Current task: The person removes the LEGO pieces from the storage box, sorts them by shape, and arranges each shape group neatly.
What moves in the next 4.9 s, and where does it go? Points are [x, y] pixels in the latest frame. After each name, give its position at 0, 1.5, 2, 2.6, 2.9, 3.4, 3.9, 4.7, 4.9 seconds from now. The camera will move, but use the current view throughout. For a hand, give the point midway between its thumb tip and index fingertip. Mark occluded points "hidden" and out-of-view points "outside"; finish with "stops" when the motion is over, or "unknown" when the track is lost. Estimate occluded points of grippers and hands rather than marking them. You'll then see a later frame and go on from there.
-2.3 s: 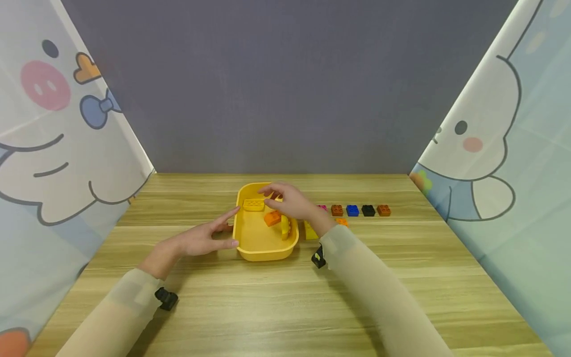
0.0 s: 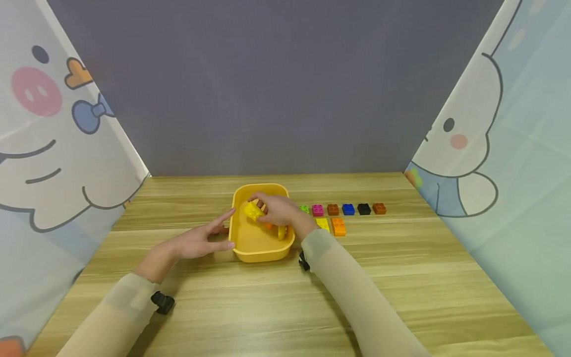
yellow curved LEGO brick: [253, 211] [262, 195] [302, 202] [346, 212] [357, 220] [357, 226] stops
right hand: [249, 212] [258, 198] [301, 204] [350, 215] [360, 221] [360, 226] stops

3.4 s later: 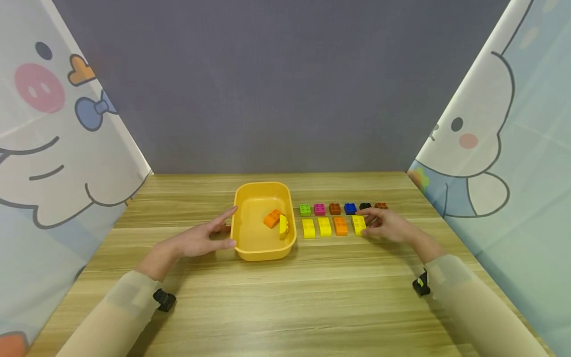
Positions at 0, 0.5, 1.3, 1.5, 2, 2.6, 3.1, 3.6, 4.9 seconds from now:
orange curved LEGO brick: [272, 218] [272, 218] [272, 218] [272, 218] [272, 218] [272, 218] [269, 220] [260, 223] [260, 229]
right hand: [362, 226] [360, 226] [360, 227] [360, 227] [359, 217] [293, 211] [268, 221] [258, 222] [255, 232]

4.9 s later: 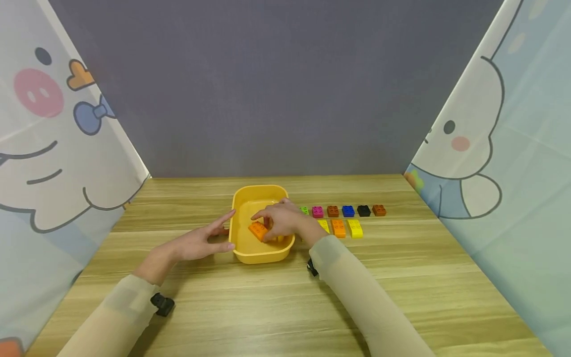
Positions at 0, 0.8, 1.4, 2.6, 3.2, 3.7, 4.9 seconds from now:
orange curved LEGO brick: [259, 231] [257, 224] [262, 207] [363, 213] [374, 226] stops
right hand: [253, 234] [254, 226] [259, 210] [366, 215] [376, 227] [375, 228] [378, 221]

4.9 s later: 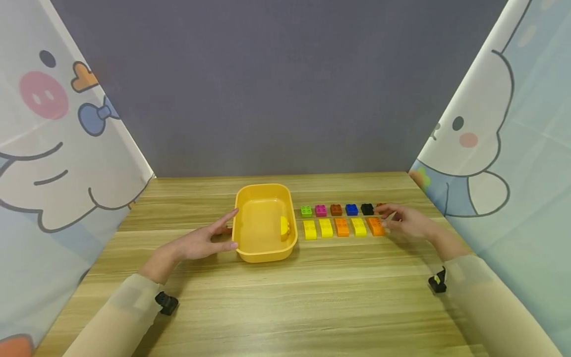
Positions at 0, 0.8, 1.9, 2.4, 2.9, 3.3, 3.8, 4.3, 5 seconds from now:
yellow curved LEGO brick: [285, 227] [285, 227] [274, 228] [273, 211] [310, 207] [340, 210] [374, 213] [396, 223] [394, 225]
right hand: [381, 220] [293, 211] [269, 233] [272, 214] [308, 209] [340, 213] [377, 215] [401, 222] [397, 226]

